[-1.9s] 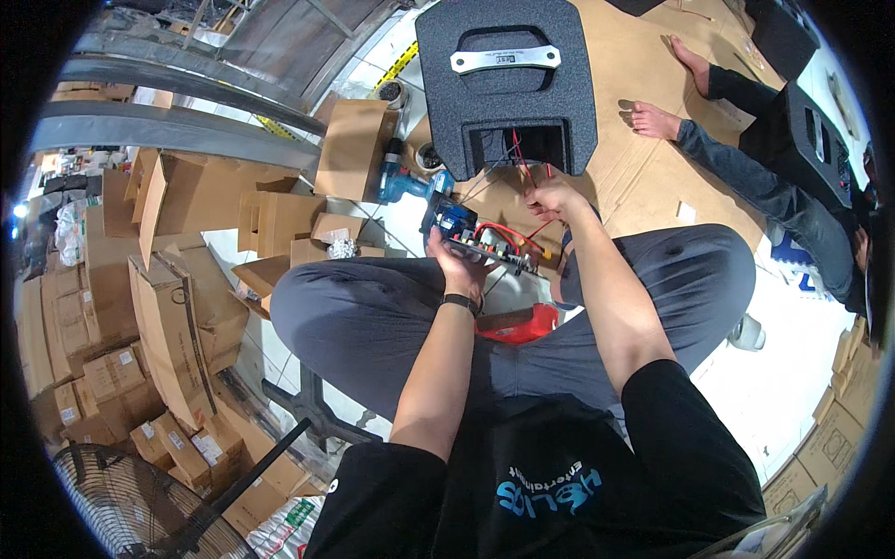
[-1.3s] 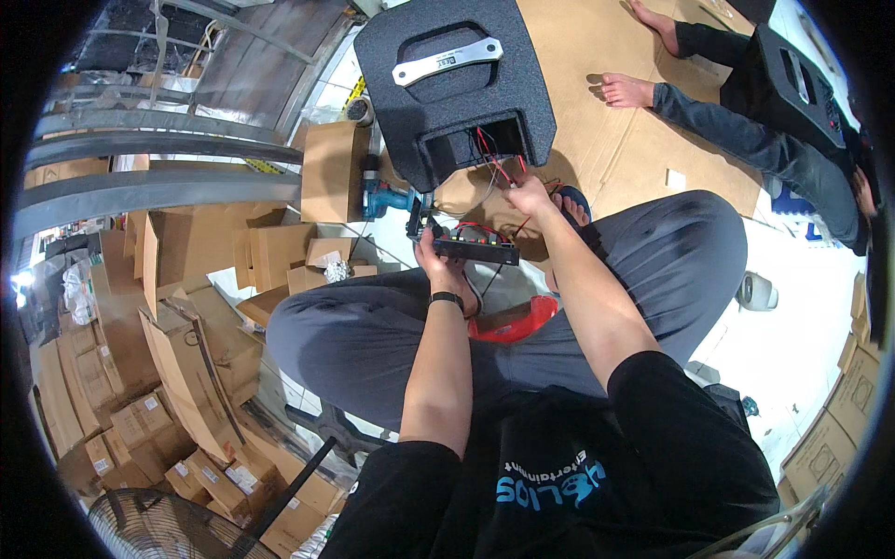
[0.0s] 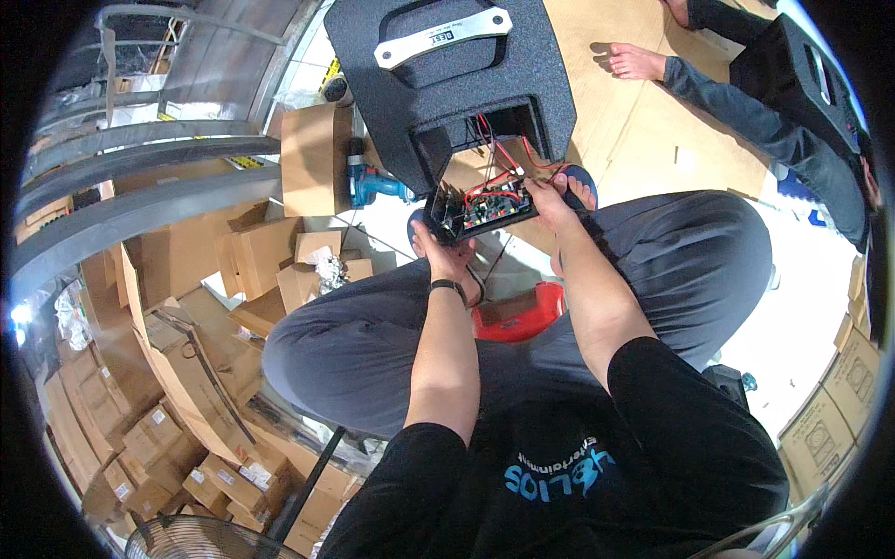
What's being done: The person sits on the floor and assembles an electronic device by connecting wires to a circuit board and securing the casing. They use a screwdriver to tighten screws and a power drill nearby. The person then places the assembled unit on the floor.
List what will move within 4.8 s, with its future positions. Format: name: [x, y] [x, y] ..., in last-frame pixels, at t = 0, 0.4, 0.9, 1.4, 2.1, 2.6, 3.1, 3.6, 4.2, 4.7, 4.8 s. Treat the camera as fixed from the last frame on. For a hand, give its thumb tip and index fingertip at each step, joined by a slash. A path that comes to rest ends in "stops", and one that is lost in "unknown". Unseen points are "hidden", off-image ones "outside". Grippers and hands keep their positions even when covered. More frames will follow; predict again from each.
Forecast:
black amplifier circuit board module: [480, 208] [468, 214] [460, 220] [485, 223] stops
orange glue tube: hidden hidden hidden hidden [633, 222] [807, 198] [551, 195] [548, 190] [533, 185] stops
left hand: [411, 222]/[438, 214] [408, 214]/[427, 211] [401, 217]/[416, 226] [472, 196]/[471, 195] [491, 173]/[486, 170] [495, 169]/[495, 166] [505, 167]/[508, 163] [509, 172]/[512, 166] [507, 174]/[509, 167] stops
right hand: [525, 176]/[519, 182] [506, 187]/[502, 201] [525, 253]/[526, 246] [721, 239]/[710, 231] [625, 220]/[632, 224] [823, 215]/[822, 168] [543, 201]/[539, 194] [541, 195]/[544, 183] [535, 193]/[533, 179] [535, 192]/[530, 172] [536, 193]/[528, 172]

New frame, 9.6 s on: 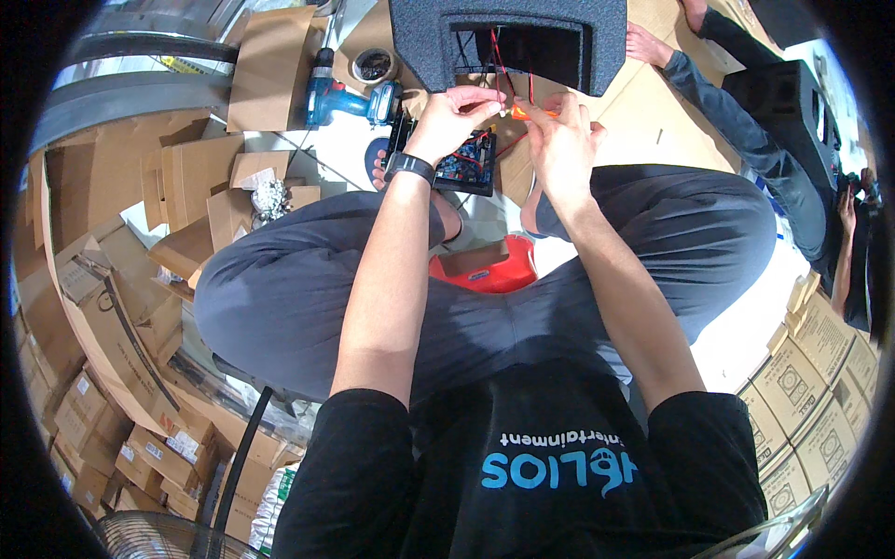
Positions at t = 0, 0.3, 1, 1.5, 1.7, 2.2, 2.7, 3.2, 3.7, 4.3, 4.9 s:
orange glue tube: [524, 113] [521, 115] [762, 273] [609, 231] [571, 221] [566, 217] hidden hidden hidden hidden hidden
red and black wire with white connector: [501, 67] [501, 66] hidden hidden hidden hidden [489, 71] [491, 69] [482, 86] [484, 87] [489, 84]
left hand: [499, 107]/[500, 98] [498, 108]/[499, 99] [464, 111]/[462, 102] [419, 69]/[419, 63] [414, 79]/[413, 75] [422, 94]/[419, 83] [458, 104]/[450, 110] [485, 122]/[470, 119] [390, 131]/[370, 136] [401, 122]/[394, 142] [406, 123]/[416, 148]
right hand: [533, 125]/[524, 102] [532, 127]/[522, 105] [758, 303]/[762, 229] [614, 224]/[610, 225] [568, 213]/[562, 227] [570, 202]/[573, 202] [810, 246]/[810, 223] [478, 112]/[480, 113] [465, 163]/[469, 158] [465, 165]/[470, 161] [458, 158]/[470, 155]

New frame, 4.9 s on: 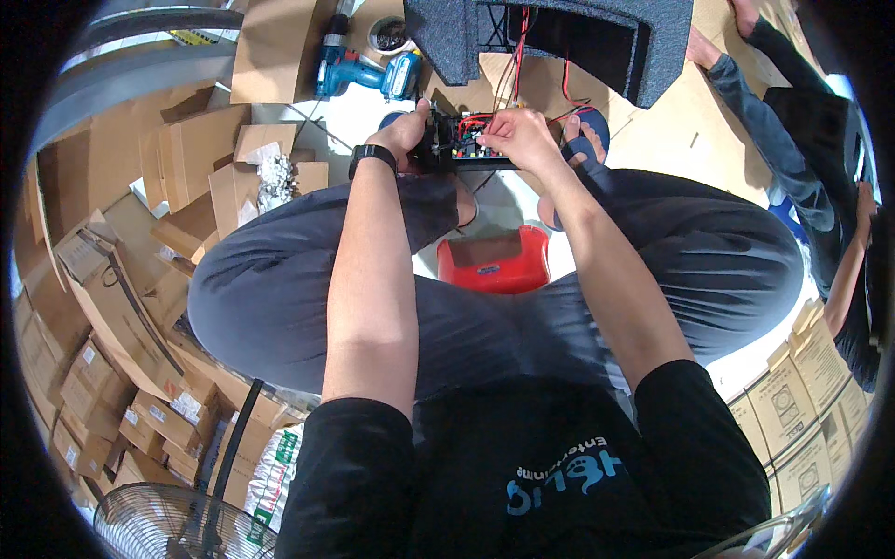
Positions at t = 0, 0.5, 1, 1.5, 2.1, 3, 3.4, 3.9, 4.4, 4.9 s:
red and black wire with white connector: [519, 66] [518, 67] [521, 70] [518, 71] [511, 75] [512, 65] [512, 65] [512, 65] [481, 38] [476, 42]
long thin red wire: [575, 99] [575, 99] [575, 99] [575, 99] [575, 99] [567, 106] [565, 101] [589, 88] [574, 101] [614, 90]
left hand: [425, 99]/[434, 125] [426, 97]/[436, 125] [428, 95]/[424, 116] [429, 94]/[428, 118] [427, 95]/[427, 119] [411, 107]/[416, 125] [408, 108]/[393, 133] [446, 87]/[436, 89] [490, 80]/[466, 69] [481, 65]/[462, 66]
right hand: [478, 141]/[492, 139] [481, 140]/[494, 137] [487, 142]/[491, 133] [484, 140]/[491, 129] [483, 144]/[492, 133] [546, 139]/[552, 129] [564, 105]/[570, 96] [595, 89]/[602, 78] [588, 127]/[589, 114] [621, 229]/[623, 175]

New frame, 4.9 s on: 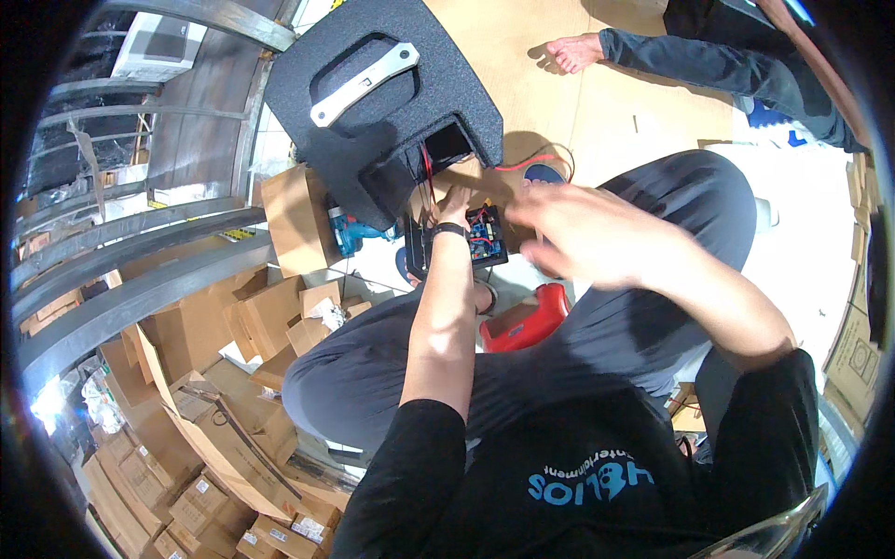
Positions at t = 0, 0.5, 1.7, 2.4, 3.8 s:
orange glue tube: hidden hidden hidden [728, 196] [514, 224]
red and black wire with white connector: [428, 168] [430, 165] [429, 156] [427, 153] [439, 200]
left hand: [446, 180]/[438, 186] [452, 193]/[456, 191] [430, 164]/[424, 166] [436, 161]/[431, 171] [467, 225]/[457, 212]
right hand: [539, 256]/[526, 216] [650, 236]/[653, 223] [633, 243]/[638, 234] [735, 191]/[738, 184] [510, 233]/[507, 215]

